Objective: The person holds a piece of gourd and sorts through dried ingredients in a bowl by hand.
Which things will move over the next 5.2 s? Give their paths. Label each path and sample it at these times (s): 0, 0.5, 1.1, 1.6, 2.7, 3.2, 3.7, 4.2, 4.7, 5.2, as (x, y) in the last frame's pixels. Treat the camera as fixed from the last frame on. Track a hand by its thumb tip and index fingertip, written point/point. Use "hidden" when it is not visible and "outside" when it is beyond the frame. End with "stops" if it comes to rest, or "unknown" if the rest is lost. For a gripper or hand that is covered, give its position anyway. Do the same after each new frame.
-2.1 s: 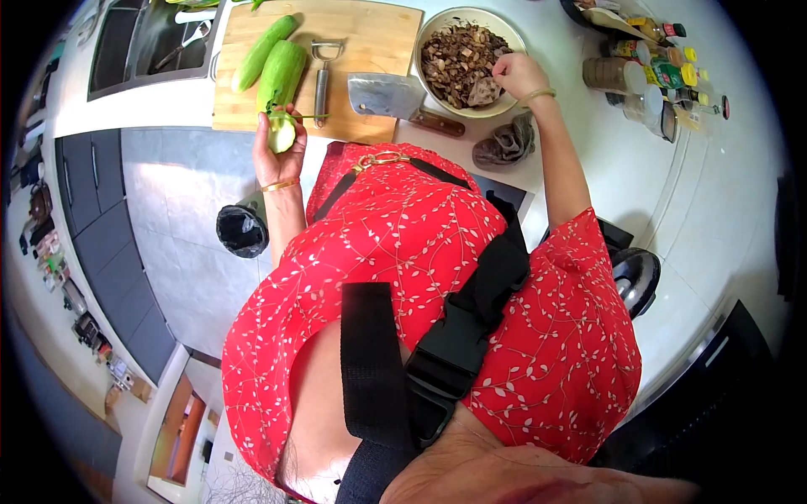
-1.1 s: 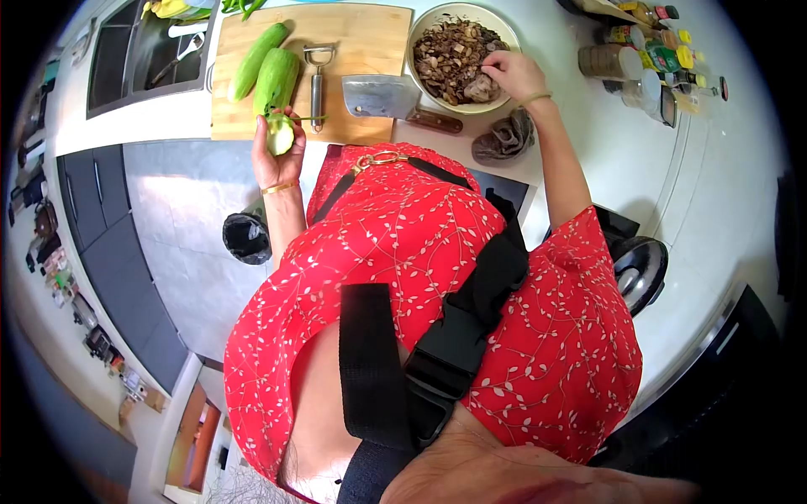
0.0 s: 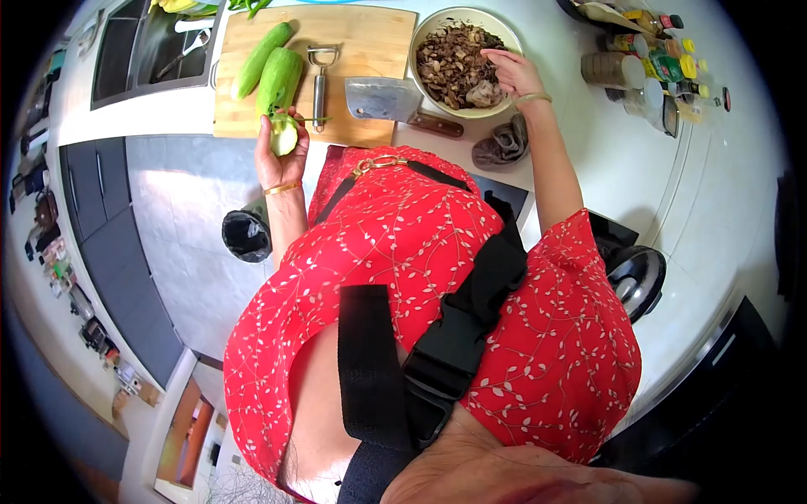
left hand: (262, 119)/(280, 111) (253, 129)/(272, 118) (250, 128)/(271, 117) (258, 125)/(276, 116) (255, 130)/(275, 119) (254, 132)/(275, 121) stops
right hand: (491, 56)/(484, 56) (493, 54)/(484, 54) (487, 52)/(481, 45) (488, 44)/(478, 46) (493, 43)/(476, 40) (493, 48)/(481, 44) (466, 63)/(460, 58) (466, 50)/(457, 50) (463, 48)/(456, 47) (470, 36)/(466, 36)

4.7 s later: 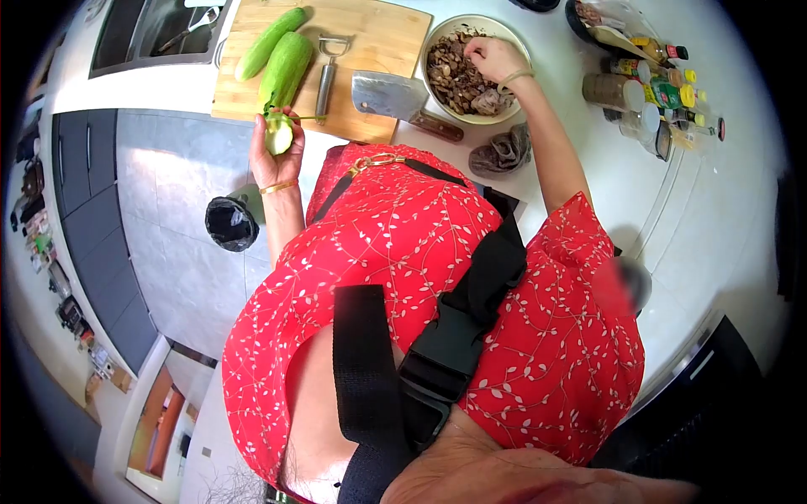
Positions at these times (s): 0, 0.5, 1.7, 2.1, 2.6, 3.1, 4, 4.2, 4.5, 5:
right hand: (476, 55)/(469, 52) (485, 44)/(479, 43) (472, 66)/(477, 60) (476, 51)/(473, 47) (462, 55)/(460, 51) (459, 41)/(458, 38) (467, 35)/(467, 40) (483, 42)/(482, 46) (486, 49)/(483, 44) (474, 57)/(473, 52)

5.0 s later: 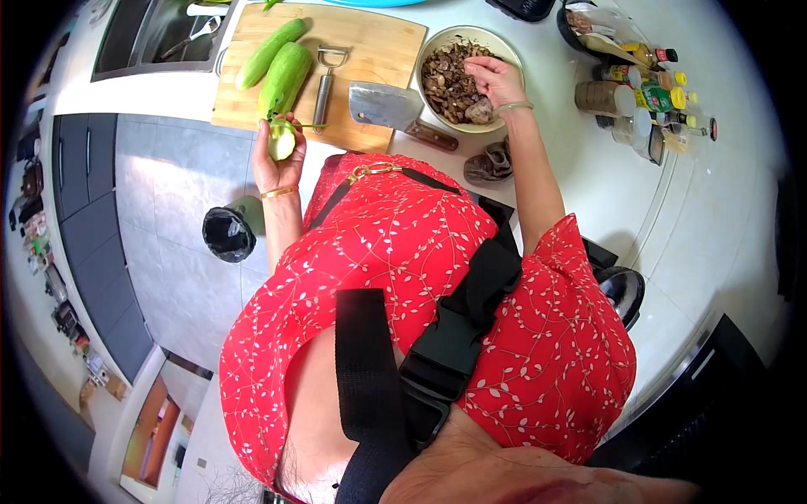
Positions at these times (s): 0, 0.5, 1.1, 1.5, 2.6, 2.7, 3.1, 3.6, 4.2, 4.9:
right hand: (469, 67)/(467, 61) (470, 50)/(462, 48) (484, 66)/(478, 61) (472, 72)/(466, 64) (491, 68)/(486, 62) (489, 69)/(482, 63) (463, 85)/(456, 80) (477, 68)/(478, 61) (482, 77)/(475, 69) (477, 74)/(475, 73)

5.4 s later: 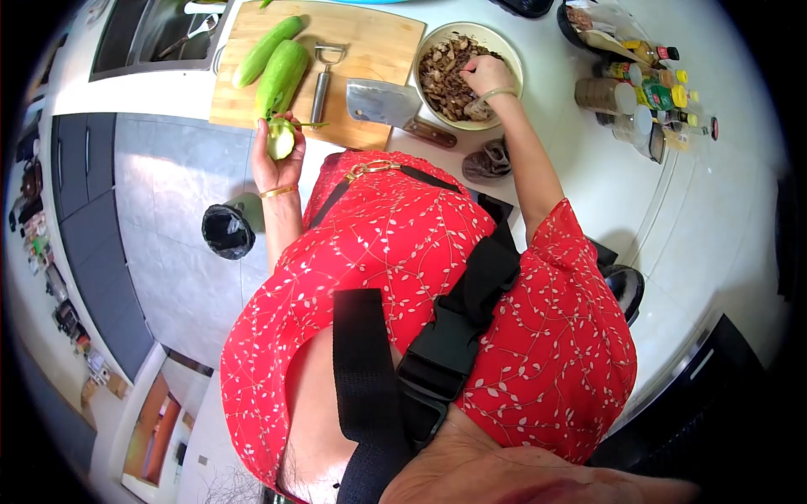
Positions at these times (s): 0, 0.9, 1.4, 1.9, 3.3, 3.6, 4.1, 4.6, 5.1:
right hand: (468, 73)/(468, 70) (475, 73)/(477, 71) (465, 67)/(467, 64) (478, 65)/(477, 63) (460, 70)/(463, 66) (471, 61)/(470, 61) (484, 61)/(479, 59) (471, 63)/(467, 59) (486, 50)/(473, 59)

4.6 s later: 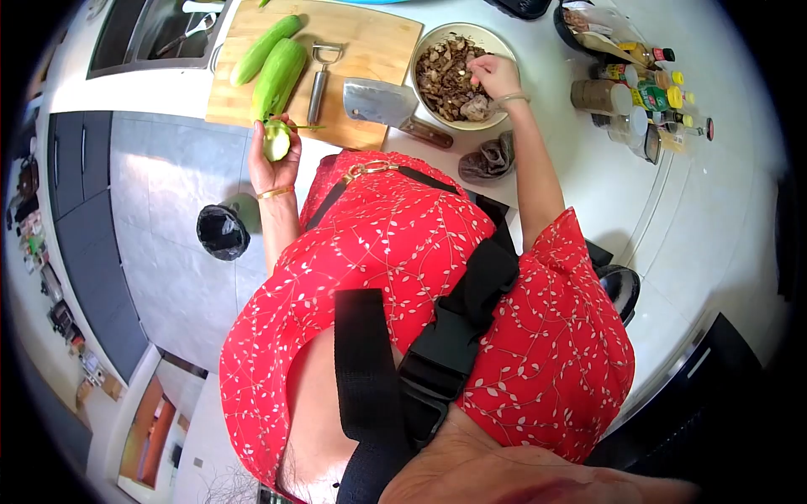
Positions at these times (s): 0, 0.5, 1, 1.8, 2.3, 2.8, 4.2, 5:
right hand: (472, 63)/(468, 59) (487, 51)/(474, 59) (477, 67)/(467, 67) (476, 60)/(469, 61) (464, 74)/(468, 71) (464, 65)/(465, 65) (502, 51)/(487, 56) (517, 89)/(508, 93)

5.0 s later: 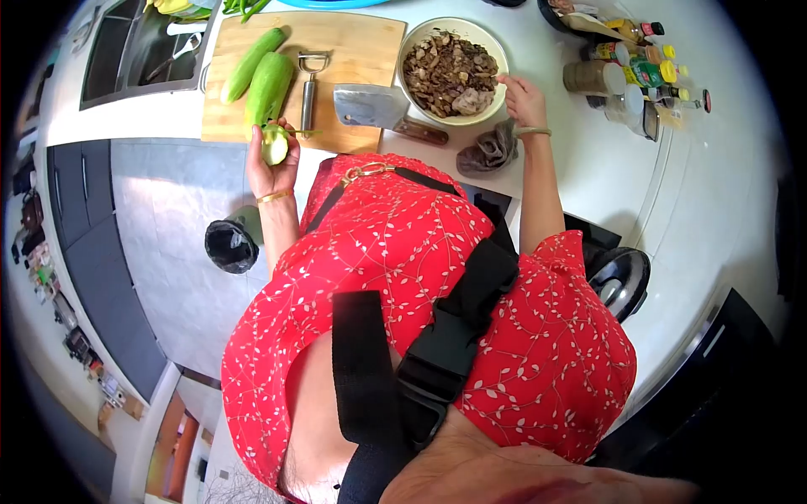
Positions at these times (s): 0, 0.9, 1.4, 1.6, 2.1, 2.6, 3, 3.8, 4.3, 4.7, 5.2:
cream bowl of dried ingredients: (453, 71) (455, 71) (457, 68) (471, 63) (463, 56) (464, 58) (465, 62) (452, 66) stops
right hand: (507, 77)/(498, 82) (472, 123)/(475, 133) (473, 110)/(474, 118) (484, 111)/(481, 119) (485, 103)/(481, 111) (487, 103)/(482, 113) (481, 106)/(481, 112) (490, 116)/(486, 125) (482, 55)/(467, 53) (456, 50)/(450, 48) (439, 74)/(428, 68)

